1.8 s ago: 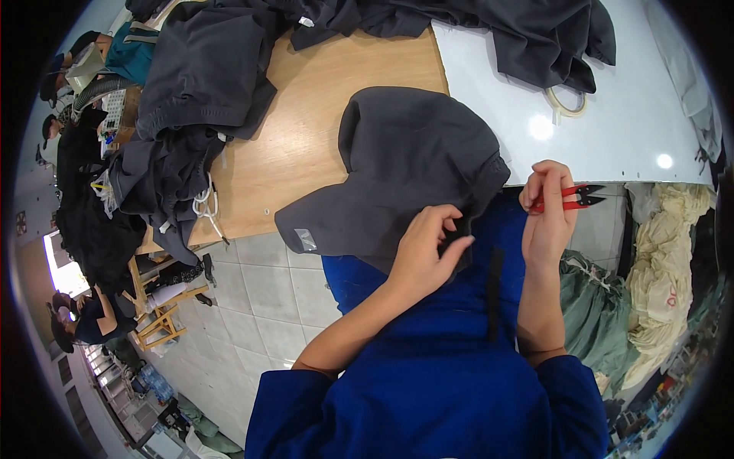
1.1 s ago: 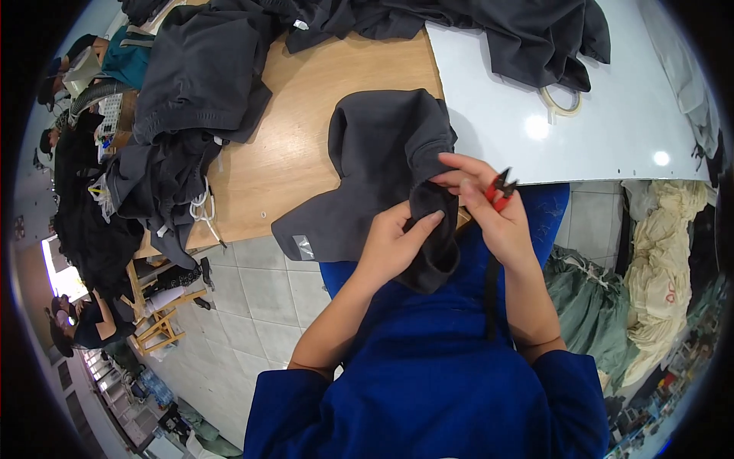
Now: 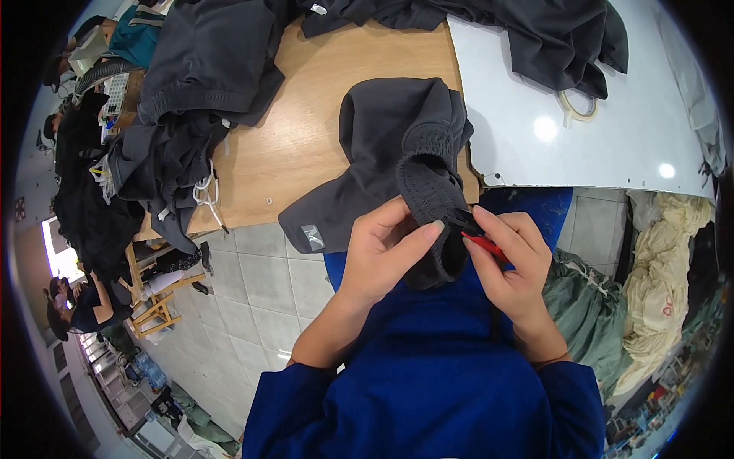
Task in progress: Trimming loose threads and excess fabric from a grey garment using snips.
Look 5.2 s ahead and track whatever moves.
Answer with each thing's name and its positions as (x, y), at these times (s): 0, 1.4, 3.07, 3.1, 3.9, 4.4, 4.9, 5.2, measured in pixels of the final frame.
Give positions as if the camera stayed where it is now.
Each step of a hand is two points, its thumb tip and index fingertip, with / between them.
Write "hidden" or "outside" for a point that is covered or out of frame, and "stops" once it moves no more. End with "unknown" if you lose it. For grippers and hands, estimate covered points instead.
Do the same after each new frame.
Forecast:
red thread snips: (479, 238) (482, 227) (488, 240) (488, 240) (485, 239) (488, 239) (506, 235) (474, 226)
left hand: (433, 229)/(443, 201) (435, 228)/(446, 210) (436, 220)/(444, 204) (437, 223)/(445, 204) (443, 231)/(448, 208) (440, 230)/(445, 204) (427, 222)/(441, 216) (423, 214)/(436, 219)
right hand: (473, 241)/(475, 210) (478, 234)/(480, 200) (467, 242)/(486, 220) (467, 241)/(486, 220) (467, 239)/(482, 218) (471, 240)/(489, 221) (476, 220)/(483, 210) (450, 225)/(476, 205)

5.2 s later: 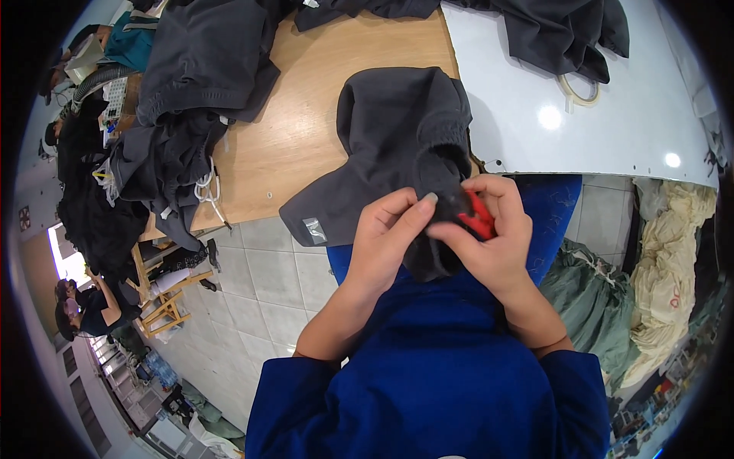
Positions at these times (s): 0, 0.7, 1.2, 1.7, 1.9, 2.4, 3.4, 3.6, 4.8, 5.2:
red thread snips: (474, 215) (471, 197) (467, 199) (452, 203) (460, 196) (456, 194) (470, 207) (456, 219) (443, 218) (448, 220)
left hand: (421, 202)/(434, 208) (384, 187)/(406, 172) (392, 199)/(412, 198) (398, 199)/(418, 201) (389, 187)/(400, 165) (393, 188)/(342, 136) (398, 185)/(348, 137) (400, 184)/(350, 137) (391, 175)/(375, 139) (389, 175)/(378, 141)
right hand: (449, 214)/(475, 192) (444, 194)/(435, 169) (438, 216)/(448, 171) (438, 218)/(445, 182) (452, 206)/(458, 172) (452, 202)/(458, 166) (456, 224)/(464, 188) (447, 228)/(455, 194) (442, 231)/(447, 197) (446, 236)/(451, 204)

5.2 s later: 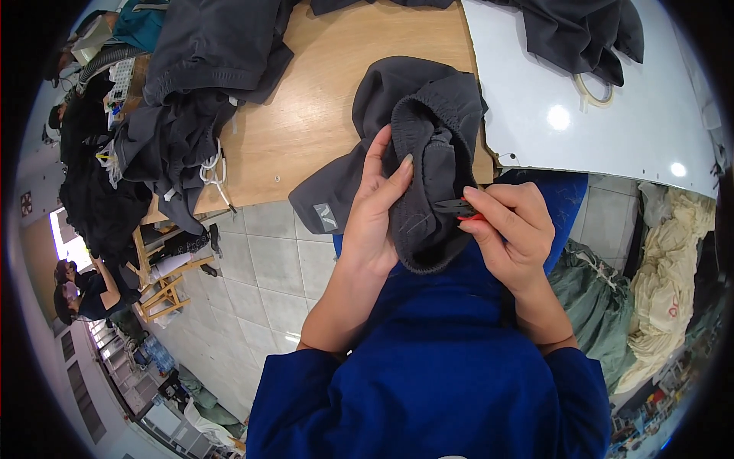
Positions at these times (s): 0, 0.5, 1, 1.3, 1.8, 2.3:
red thread snips: (463, 210) (454, 212) (485, 198) (483, 203) (481, 185) (472, 190)
left hand: (405, 160)/(393, 127) (403, 162)/(398, 131) (385, 156)/(390, 131) (415, 188)/(360, 128) (402, 172)/(382, 128) (365, 174)/(368, 135)
right hand: (460, 226)/(467, 193) (454, 225)/(460, 194) (449, 211)/(463, 177) (450, 196)/(450, 198) (467, 197)/(469, 162) (449, 188)/(454, 183)

